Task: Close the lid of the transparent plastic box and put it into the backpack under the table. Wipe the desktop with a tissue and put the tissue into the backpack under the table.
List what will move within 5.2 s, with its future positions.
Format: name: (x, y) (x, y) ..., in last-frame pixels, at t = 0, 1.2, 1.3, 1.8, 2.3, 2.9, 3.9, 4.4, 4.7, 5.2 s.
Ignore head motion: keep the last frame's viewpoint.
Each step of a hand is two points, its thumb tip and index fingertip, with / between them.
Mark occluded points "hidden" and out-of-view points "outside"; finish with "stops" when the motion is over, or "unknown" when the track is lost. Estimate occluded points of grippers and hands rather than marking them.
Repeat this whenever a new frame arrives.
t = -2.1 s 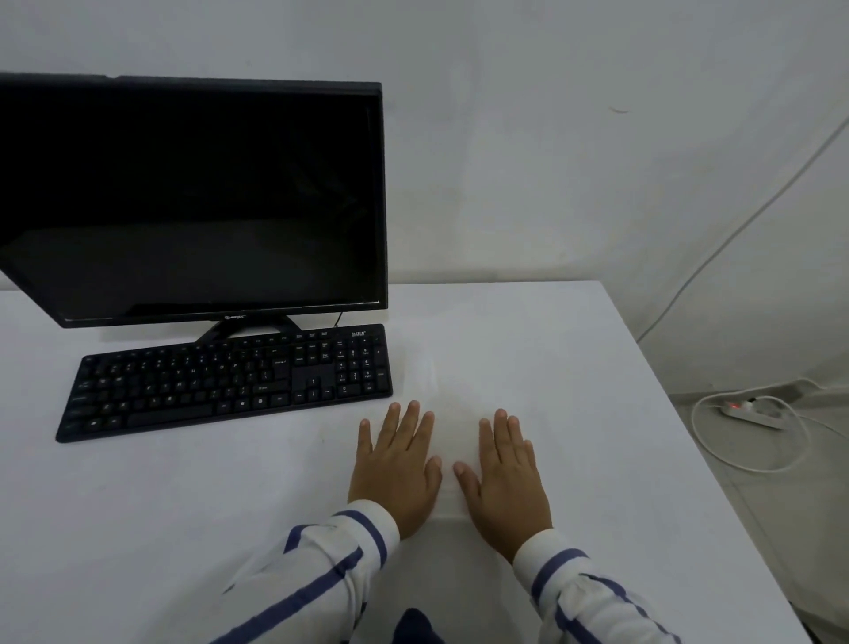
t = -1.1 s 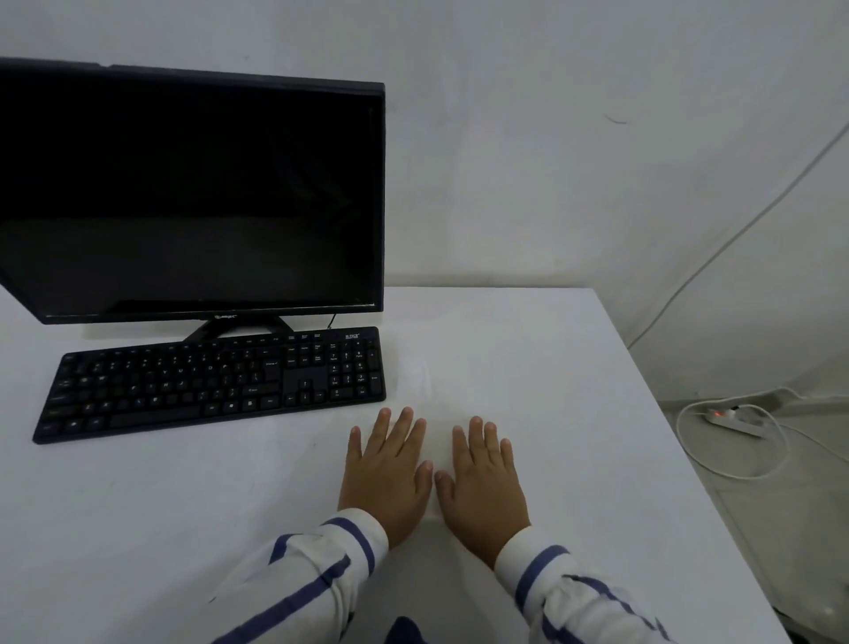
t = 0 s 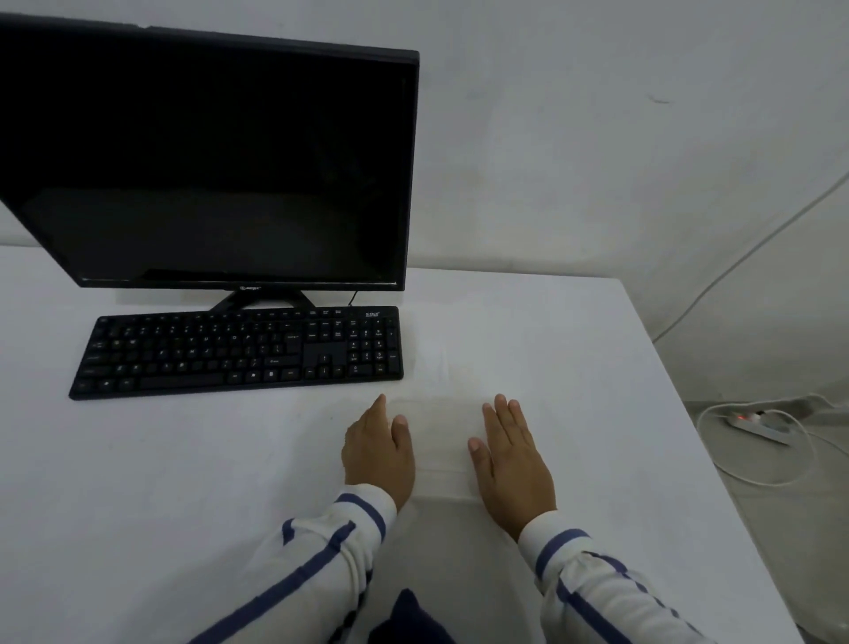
transparent plastic box with lid: (439, 446) (17, 613) outside outside outside hidden hidden hidden hidden hidden
white tissue: (432, 361) (432, 361) (432, 361) (432, 361) (432, 361) (432, 361) (432, 361) (432, 361) (430, 372) (383, 423)
left hand: (395, 416)/(381, 397) outside outside outside outside outside (151, 554)/(171, 531) (368, 423)/(373, 415) (376, 411)/(382, 412) (385, 398)/(388, 414)
right hand: (479, 438)/(489, 397) (106, 578)/(117, 537) (8, 629)/(31, 578) outside outside outside (218, 581)/(205, 562) (421, 415)/(424, 400) (411, 398)/(415, 373) (369, 435)/(364, 423)

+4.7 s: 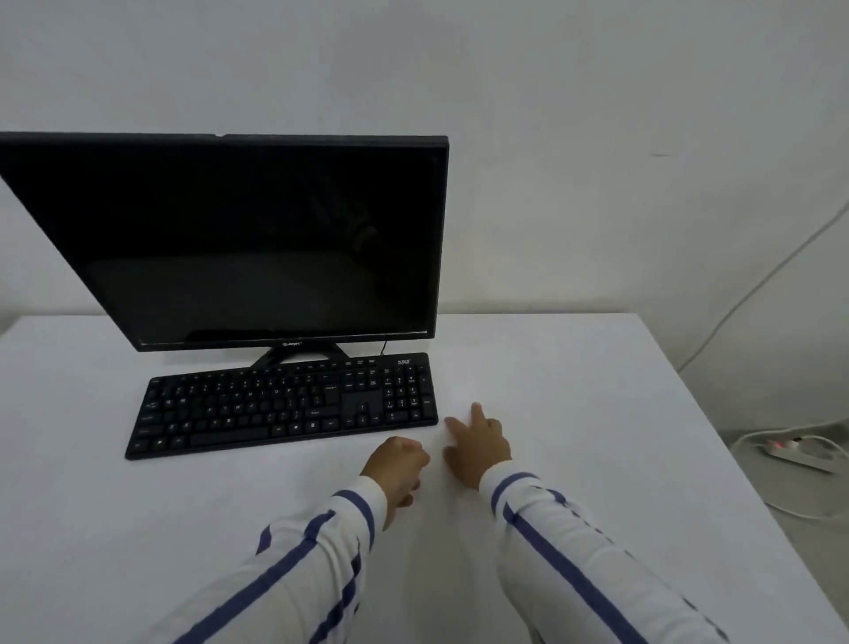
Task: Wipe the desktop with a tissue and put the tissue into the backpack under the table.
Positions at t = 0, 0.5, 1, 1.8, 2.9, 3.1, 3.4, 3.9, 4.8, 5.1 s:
white tissue: (464, 414) (425, 469) (364, 590) outside outside outside outside outside outside outside
left hand: (419, 456)/(426, 457) (427, 443)/(429, 458) (376, 566)/(390, 564) outside/(339, 586) outside/(351, 572) stops
right hand: (448, 442)/(449, 416) (414, 480)/(406, 468) (376, 554)/(361, 549) outside outside outside outside outside outside outside

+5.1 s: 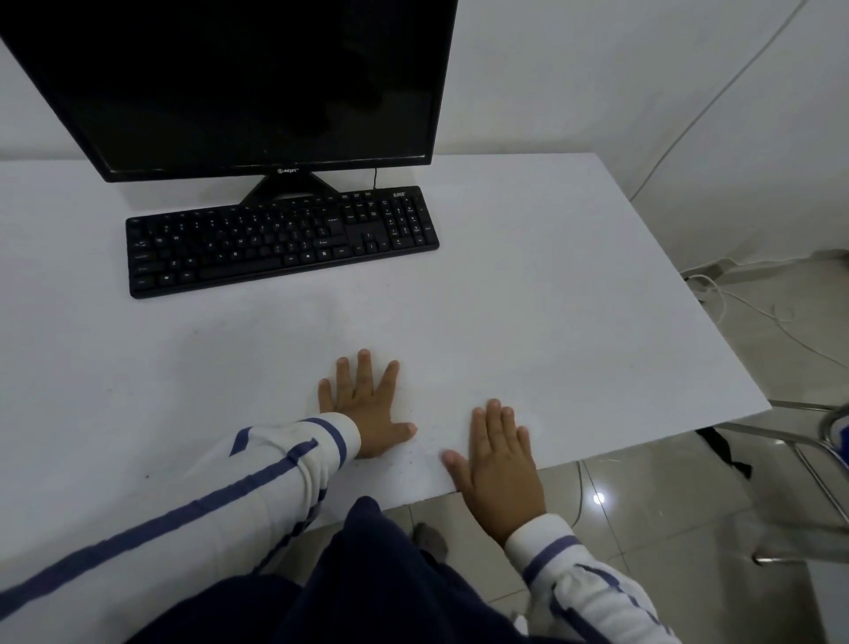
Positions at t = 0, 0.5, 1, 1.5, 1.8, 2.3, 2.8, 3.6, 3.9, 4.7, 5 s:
white tissue: (496, 425) (491, 431) (480, 441) (450, 440) (489, 412) (479, 414) (497, 431) (516, 432) (493, 452) (441, 410) (468, 389)
right hand: (447, 450)/(480, 406) (442, 451)/(475, 430) (429, 474)/(458, 420) (412, 472)/(434, 459) (444, 443)/(470, 396) (429, 440)/(458, 404) (451, 463)/(478, 412) (472, 462)/(499, 420) (461, 493)/(474, 467) (408, 455)/(422, 401) (437, 421)/(451, 372)

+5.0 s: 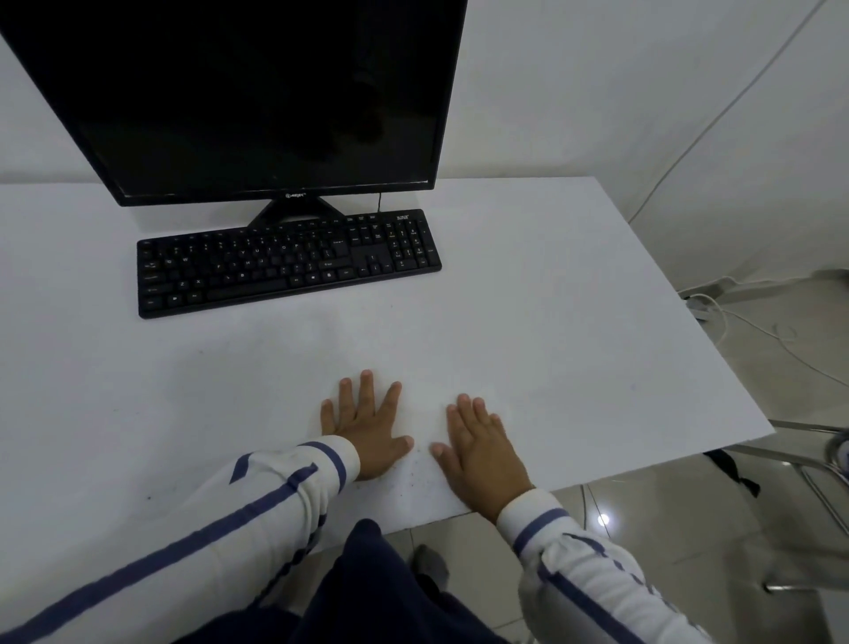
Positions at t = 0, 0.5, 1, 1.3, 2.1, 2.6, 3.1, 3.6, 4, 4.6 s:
white tissue: (470, 412) (454, 425) (452, 430) (476, 431) (487, 467) (520, 453) (485, 436) (387, 432) (316, 447) (229, 505)
left hand: (411, 434)/(393, 380) (412, 421)/(393, 379) (409, 422)/(394, 380) (405, 433)/(394, 381) (400, 435)/(394, 380) (400, 433)/(394, 379) (376, 428)/(387, 383) (229, 434)/(226, 390) (64, 494)/(51, 454) outside
right hand: (439, 444)/(453, 394) (411, 454)/(432, 415) (409, 468)/(425, 423) (438, 464)/(447, 429) (456, 515)/(459, 498) (486, 488)/(494, 461) (452, 469)/(462, 429) (350, 469)/(370, 446) (275, 498)/(289, 443) (239, 574)/(230, 565)

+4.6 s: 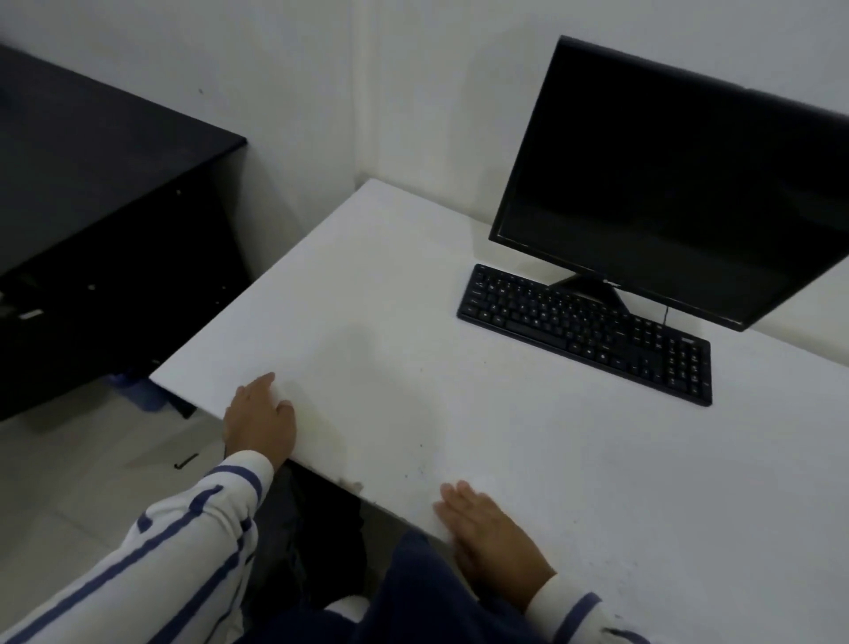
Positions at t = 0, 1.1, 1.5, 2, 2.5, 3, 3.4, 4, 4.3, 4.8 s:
white tissue: (464, 490) (399, 435) (331, 414) (301, 415) (303, 427) (317, 432) (301, 429) (319, 430) (296, 414) (296, 408)
left hand: (280, 399)/(268, 373) (248, 371)/(253, 350) (246, 362)/(253, 359) stops
right hand: (457, 550)/(439, 536) (396, 446)/(389, 458) (337, 408)/(321, 412) (316, 406)/(309, 393) (276, 446)/(306, 464) (287, 450)/(322, 464) (266, 469)/(300, 456) (284, 452)/(314, 454) (250, 435)/(294, 427) (245, 430)/(291, 428)

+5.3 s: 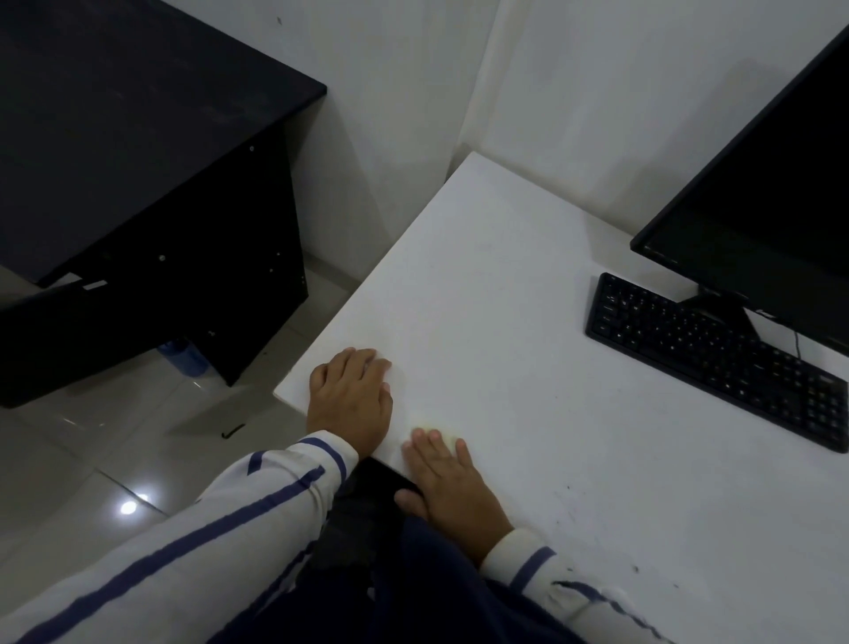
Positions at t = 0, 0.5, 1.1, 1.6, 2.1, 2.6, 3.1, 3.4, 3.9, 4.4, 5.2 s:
white tissue: (434, 442) (457, 444) (467, 476) (481, 487) (494, 498) (529, 518) (564, 532) (601, 518) (609, 536) (607, 533) (470, 578)
dark backpack: (358, 528) (358, 528) (358, 528) (358, 528) (358, 528) (358, 528) (358, 528) (358, 528) (358, 528) (358, 528) (365, 427)
left hand: (381, 388)/(379, 377) (383, 388)/(380, 376) (427, 397)/(440, 368) (446, 405)/(462, 373) (452, 406)/(466, 375) (491, 434)/(510, 401) (521, 451)/(533, 420) (548, 467)/(553, 433) (612, 515)/(617, 479) (602, 535)/(620, 516) (397, 534)/(385, 503)
right hand: (400, 470)/(414, 461) (428, 462)/(440, 449) (454, 497)/(449, 512) (474, 507)/(461, 530) (489, 517)/(471, 531) (522, 543)/(497, 562) (549, 567)/(526, 575) (570, 541)/(560, 503) (607, 598)/(606, 557) (613, 540)/(604, 535) (480, 579)/(466, 576)

